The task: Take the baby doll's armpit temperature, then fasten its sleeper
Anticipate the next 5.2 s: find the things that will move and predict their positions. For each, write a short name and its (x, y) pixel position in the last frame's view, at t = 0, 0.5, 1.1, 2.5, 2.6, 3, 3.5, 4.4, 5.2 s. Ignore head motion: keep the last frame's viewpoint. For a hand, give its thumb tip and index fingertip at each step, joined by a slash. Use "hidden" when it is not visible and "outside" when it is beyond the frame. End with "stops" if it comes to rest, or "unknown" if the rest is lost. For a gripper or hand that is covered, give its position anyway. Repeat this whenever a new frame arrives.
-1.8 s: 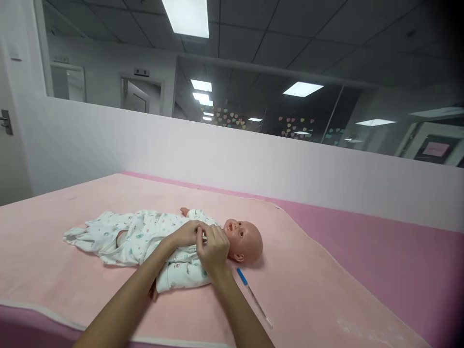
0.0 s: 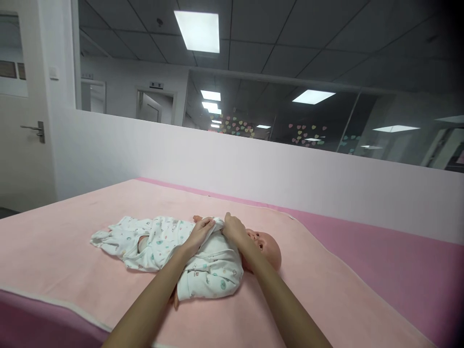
left hand: (216, 219)/(219, 224) (218, 220)/(220, 226) (219, 237)/(223, 245) (207, 225)/(198, 229) stops
right hand: (225, 226)/(226, 222) (225, 225)/(226, 222) (202, 217)/(206, 219) (247, 219)/(242, 216) (275, 220)/(269, 217) (269, 229)/(262, 232) (270, 237)/(262, 232) (268, 240)/(258, 237) (268, 240)/(257, 236)

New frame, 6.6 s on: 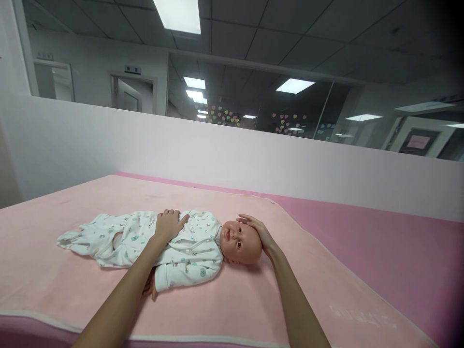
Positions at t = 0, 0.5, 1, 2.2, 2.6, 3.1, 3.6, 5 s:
left hand: (187, 216)/(181, 219) (187, 216)/(180, 220) (187, 215)/(181, 220) (187, 218)/(183, 216) (188, 218)/(183, 218) (192, 215)/(193, 209) (203, 226)/(204, 232) (203, 217)/(207, 223)
right hand: (246, 222)/(240, 215) (246, 219)/(242, 211) (245, 220)/(238, 220) (245, 218)/(242, 211) (245, 219)/(237, 221) (245, 219)/(238, 221) (246, 219)/(240, 221) (192, 222)/(194, 216)

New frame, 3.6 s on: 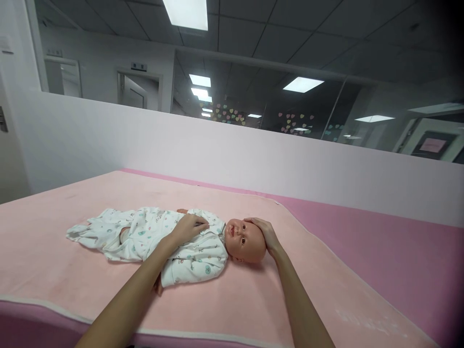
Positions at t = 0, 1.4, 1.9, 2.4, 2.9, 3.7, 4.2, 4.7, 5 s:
thermometer with blue tip: hidden hidden (207, 220) (223, 226) (207, 232) (226, 219) (233, 247) (240, 275) hidden
left hand: (209, 224)/(209, 230) (209, 215)/(213, 222) (208, 214)/(211, 223) (213, 226)/(216, 222) (210, 234)/(212, 234) (204, 207)/(207, 204) (222, 233)/(222, 229) (215, 232)/(228, 230) (213, 236)/(222, 235)
right hand: (252, 219)/(246, 221) (197, 220)/(199, 214) (214, 223)/(209, 224) (242, 221)/(235, 213) (218, 234)/(218, 229) (234, 222)/(235, 220) unknown

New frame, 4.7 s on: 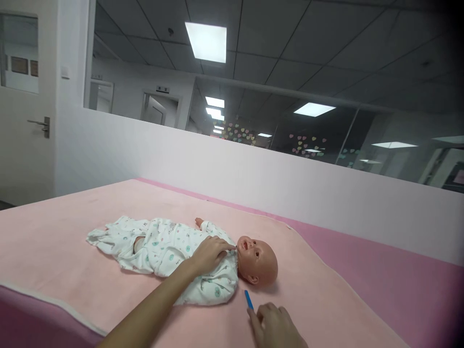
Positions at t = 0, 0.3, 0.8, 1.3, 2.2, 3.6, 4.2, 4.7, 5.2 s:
left hand: (226, 253)/(238, 252) (223, 257)/(232, 257) (220, 247)/(233, 246) (222, 255)/(235, 248) (224, 253)/(227, 259) (227, 240)/(224, 253) (227, 240)/(222, 253) (228, 242)/(232, 249) (220, 253)/(233, 244)
right hand: (253, 296)/(256, 312) (232, 263)/(225, 261) (224, 255)/(218, 247) (223, 266)/(215, 260) (223, 259)/(225, 261) (229, 252)/(222, 250) stops

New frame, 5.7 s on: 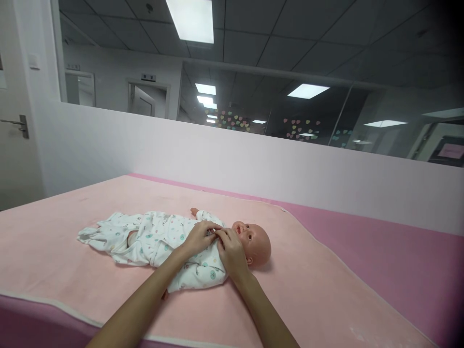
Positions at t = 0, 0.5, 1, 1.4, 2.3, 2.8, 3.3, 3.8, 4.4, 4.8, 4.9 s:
left hand: (216, 234)/(225, 230) (217, 232)/(217, 234) (219, 234)/(218, 239) (218, 234)/(220, 239) (219, 242)/(216, 241) (216, 238)/(216, 239) (215, 233)/(219, 230) (212, 240)/(212, 236) (207, 242)/(211, 235) (205, 241)/(207, 238) (205, 240)/(208, 238)
right hand: (222, 238)/(214, 234) (222, 238)/(213, 234) (225, 241)/(216, 241) (228, 240)/(220, 242) (226, 242)/(217, 244) (224, 241)/(217, 241) (220, 237)/(214, 234) (218, 237)/(212, 235) (212, 238)/(210, 241) stops

